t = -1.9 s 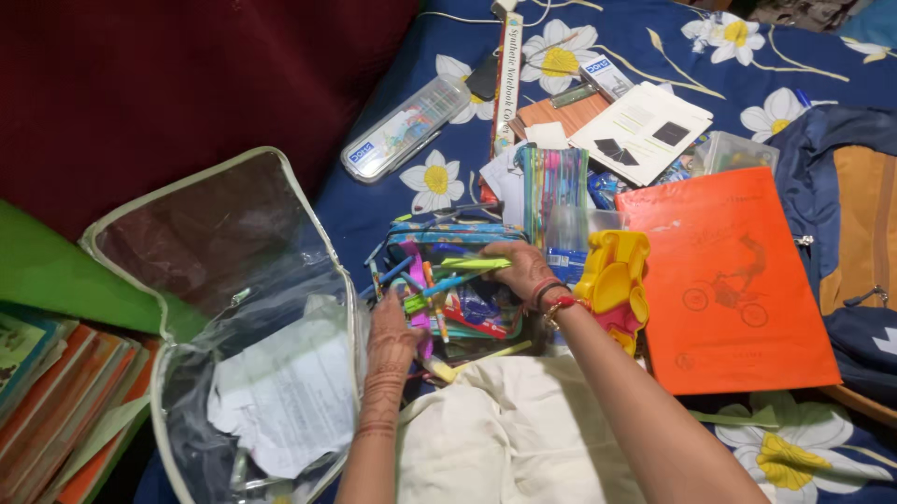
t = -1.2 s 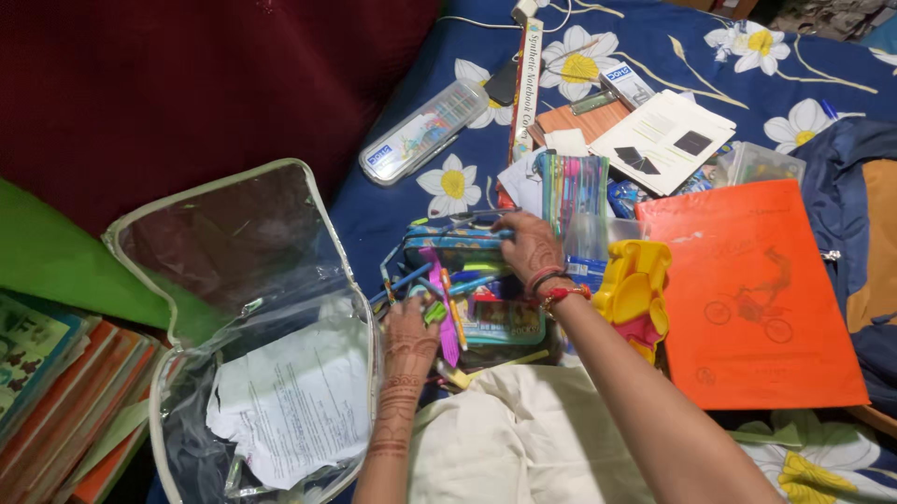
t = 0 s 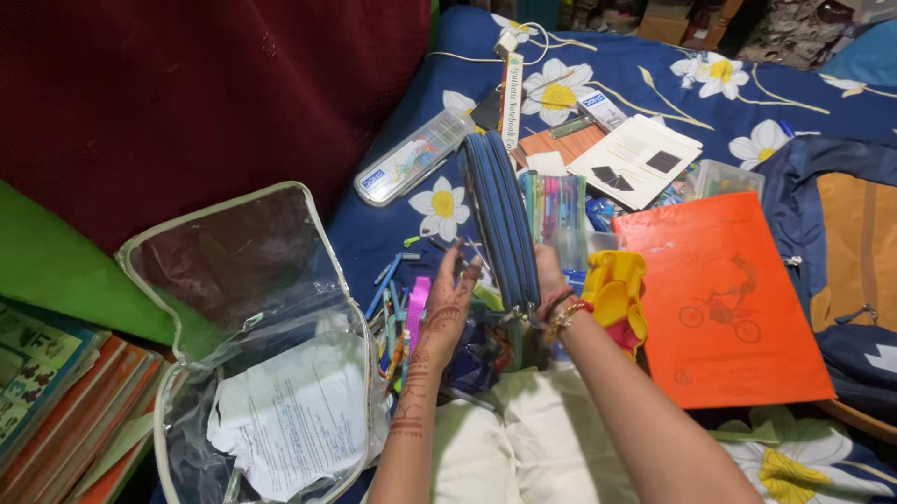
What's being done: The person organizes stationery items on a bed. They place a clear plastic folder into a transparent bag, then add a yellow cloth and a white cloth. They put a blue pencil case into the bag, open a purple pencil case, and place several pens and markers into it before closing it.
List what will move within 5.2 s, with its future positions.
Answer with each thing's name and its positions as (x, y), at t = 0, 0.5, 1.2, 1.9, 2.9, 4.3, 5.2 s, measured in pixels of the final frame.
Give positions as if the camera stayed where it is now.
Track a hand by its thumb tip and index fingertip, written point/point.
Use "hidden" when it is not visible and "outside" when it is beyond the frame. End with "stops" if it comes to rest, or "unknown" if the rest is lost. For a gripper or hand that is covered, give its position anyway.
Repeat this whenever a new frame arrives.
blue cartoon-print zip pencil case: (498, 224) (447, 281) (292, 372) (265, 379) (256, 378) (276, 394) (276, 394)
purple pencil box with teal lid: (480, 333) (480, 333) (480, 333) (480, 333) (480, 333) (459, 287) (377, 312)
left hand: (478, 264)/(458, 242) (464, 279)/(442, 268) (305, 408)/(277, 322) (256, 397)/(217, 394) (298, 395)/(260, 365) (445, 323)/(426, 326) (340, 355)/(386, 289)
right hand: (527, 245)/(511, 254) (495, 264)/(474, 274) (328, 300)/(340, 285) (335, 317)/(357, 301) (353, 345)/(337, 310) (505, 282)/(502, 283) (385, 363)/(374, 324)

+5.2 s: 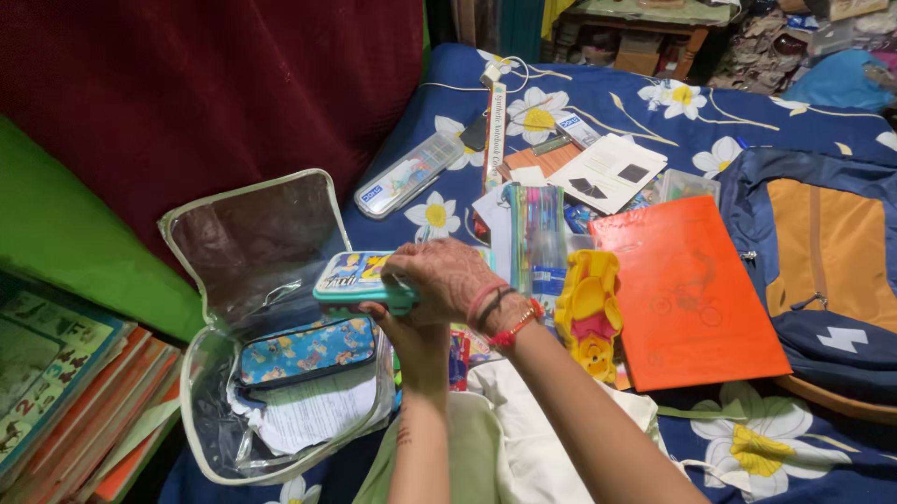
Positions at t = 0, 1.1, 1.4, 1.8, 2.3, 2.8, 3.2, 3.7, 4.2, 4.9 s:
purple pencil box with teal lid: (392, 277) (428, 284) (409, 277) (400, 244) (428, 211) (408, 201) (409, 216) (410, 221) (404, 206) (404, 206)
grey-blue pen: hidden hidden hidden hidden hidden (408, 293) (408, 293) (406, 282) (404, 271) (394, 270)
left hand: (363, 308)/(400, 259) (400, 356)/(416, 307) (383, 347)/(393, 328) (376, 300)/(378, 306) (393, 260)/(395, 255) (382, 258)/(361, 249) (377, 264)/(361, 270) (373, 265)/(375, 272) (416, 272)/(390, 269) (414, 293)/(415, 296)
right hand: (402, 315)/(392, 282) (434, 210)/(426, 197) (431, 226)/(423, 195) (449, 225)/(455, 196) (475, 222)/(473, 200) (452, 214)/(449, 196) (445, 231)/(450, 207) (466, 241)/(463, 242) (423, 276)/(427, 260) (430, 275)/(423, 270)

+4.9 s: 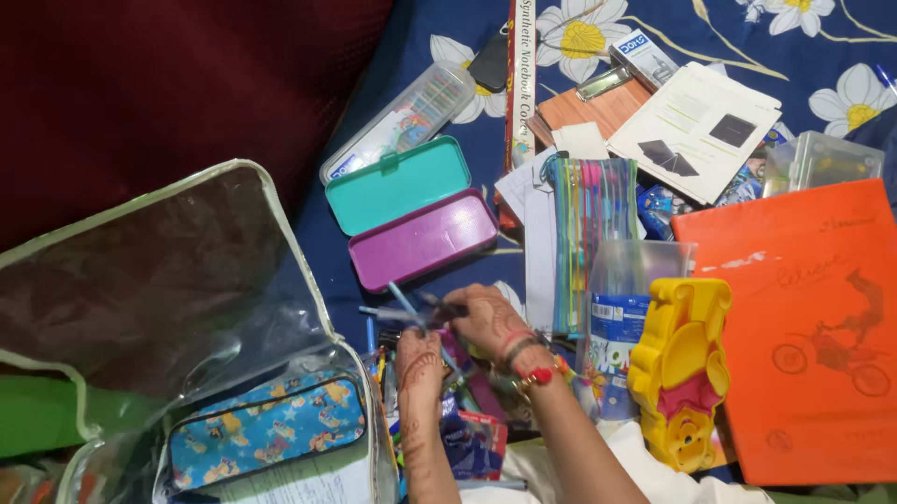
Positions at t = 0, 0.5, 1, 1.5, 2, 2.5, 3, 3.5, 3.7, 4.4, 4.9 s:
purple pencil box with teal lid: (411, 214) (411, 214) (411, 214) (411, 214) (416, 211) (418, 227) (428, 244) stops
grey-blue pen: (404, 301) (443, 256) (461, 254) (450, 257) (462, 262) hidden hidden hidden (462, 304) (418, 277) (435, 247)
clear pen with black cap: (437, 305) (475, 279) (496, 260) (494, 264) (523, 234) (519, 222) (429, 263) (424, 252) (424, 252) (426, 262) (427, 271)
clear pen with blue cap: hidden (455, 282) (485, 291) (473, 289) (498, 251) (499, 236) (459, 260) (448, 278) (447, 270) stops
pink plastic strip: hidden hidden hidden hidden (374, 281) (369, 288) (355, 281) stops
left hand: (434, 332)/(434, 331) (445, 291)/(445, 285) (474, 288)/(466, 256) (453, 276)/(461, 265) (437, 277)/(431, 242) (446, 286)/(450, 277) (451, 324)/(445, 308) (445, 326)/(438, 309) (439, 324)/(433, 306) (406, 283)/(406, 281) (441, 302)/(436, 301)
right hand: (457, 318)/(446, 306) (464, 279)/(454, 268) (487, 260)/(473, 247) (495, 260)/(482, 251) (526, 230)/(527, 217) (507, 228)/(507, 212) (454, 307)/(434, 254) (496, 271)/(476, 253) (498, 266)/(481, 253) (472, 278)/(461, 264) (488, 271)/(471, 256)

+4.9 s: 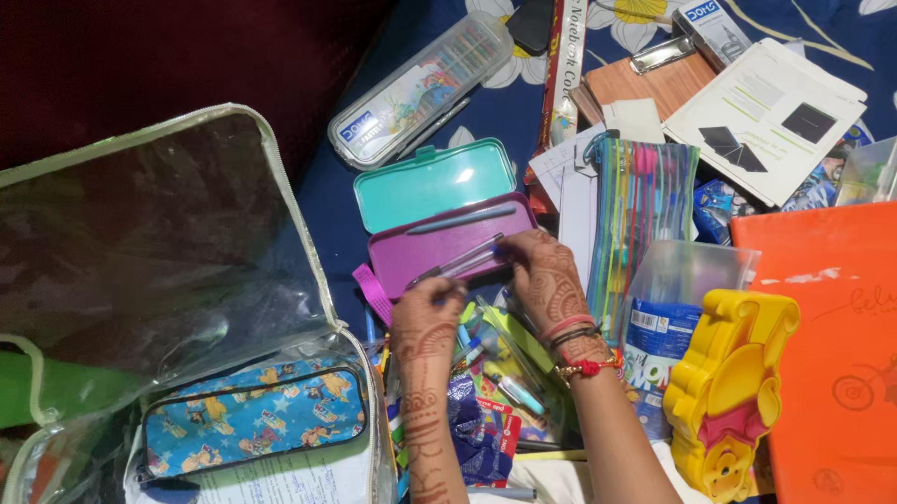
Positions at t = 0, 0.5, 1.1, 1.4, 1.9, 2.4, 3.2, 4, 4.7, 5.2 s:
clear pen with blue cap: (469, 262) (486, 251) stops
slim translucent grey pen: hidden hidden (463, 245) (475, 249) (481, 240) (485, 216) (530, 77) (517, 74) (523, 70) (514, 54)
left hand: (461, 289)/(455, 286) (486, 302)/(481, 301) (421, 275)/(415, 263) (422, 277)/(417, 266) (431, 266)/(428, 251) (466, 261)/(462, 247) (505, 253)/(483, 232) (500, 257)/(484, 239) stops
right hand: (520, 260)/(501, 241) (511, 255)/(501, 244) (527, 245)/(521, 233) (539, 248)/(536, 215) (540, 236)/(533, 225) (542, 240)/(537, 221) (532, 118)/(536, 110) (513, 119)/(513, 119) (515, 127)/(519, 120) (501, 137)/(514, 107)

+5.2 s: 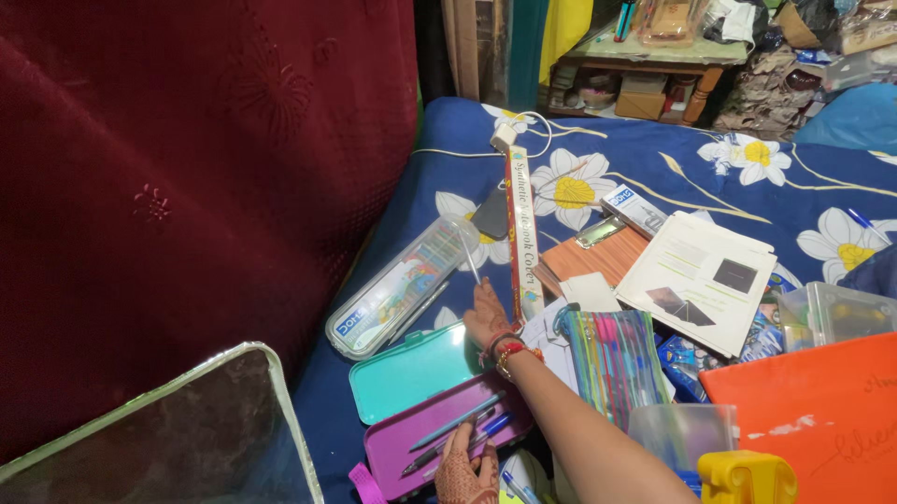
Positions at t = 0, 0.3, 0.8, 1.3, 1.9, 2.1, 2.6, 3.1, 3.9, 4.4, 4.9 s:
slim translucent grey pen: (469, 256) (488, 259) stops
clear pen with blue grip: hidden hidden hidden hidden (512, 482) (499, 442) (481, 426) (472, 419) stops
left hand: (488, 443)/(472, 409) (485, 442)/(468, 413) (473, 447)/(458, 432) (472, 488)/(455, 478) (490, 451)/(488, 437) (467, 445)/(483, 438) (455, 450)/(447, 435) (448, 437)/(441, 419) (426, 431)/(427, 420) stops
right hand: (471, 310)/(478, 283) (460, 323)/(464, 291) (489, 431)/(473, 403) (518, 459)/(500, 446) (515, 454)/(506, 447) (535, 401)/(527, 388) (528, 409)/(534, 387) (535, 393)/(529, 387) (531, 388)/(520, 389) (532, 395)/(523, 386) (533, 396)/(524, 383)

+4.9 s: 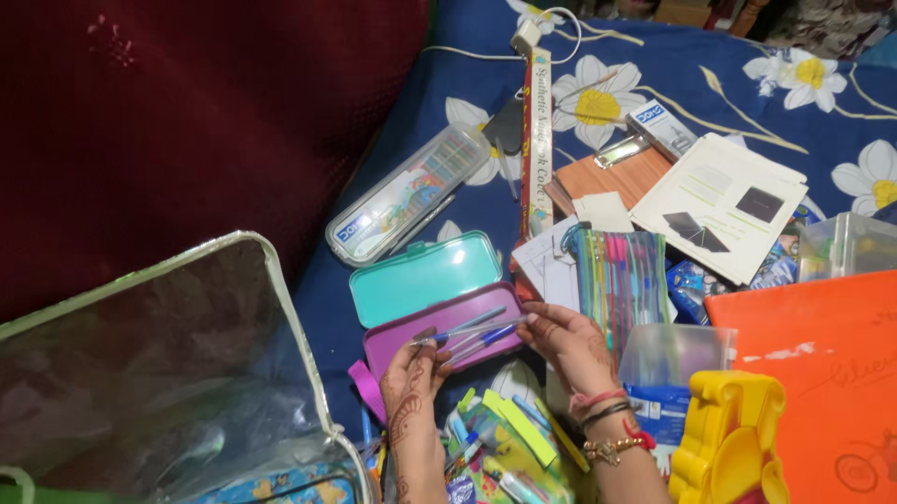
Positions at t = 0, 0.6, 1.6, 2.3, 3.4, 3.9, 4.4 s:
clear pen with blue grip: (471, 330) (523, 253) (490, 189) stops
small light blue pen cap: (530, 413) hidden hidden hidden (487, 346) (530, 333) hidden
left hand: (427, 348)/(431, 339) (455, 344)/(449, 324) (459, 342)/(457, 326) (437, 348)/(450, 338) (466, 347)/(481, 344) (466, 362)/(473, 358) (444, 347)/(457, 340)
right hand: (533, 320)/(525, 308) (511, 250)/(509, 253) (483, 230)/(502, 202) (496, 355)/(493, 336) (505, 339)/(493, 322) (517, 334)/(528, 333) (483, 415)/(473, 409)

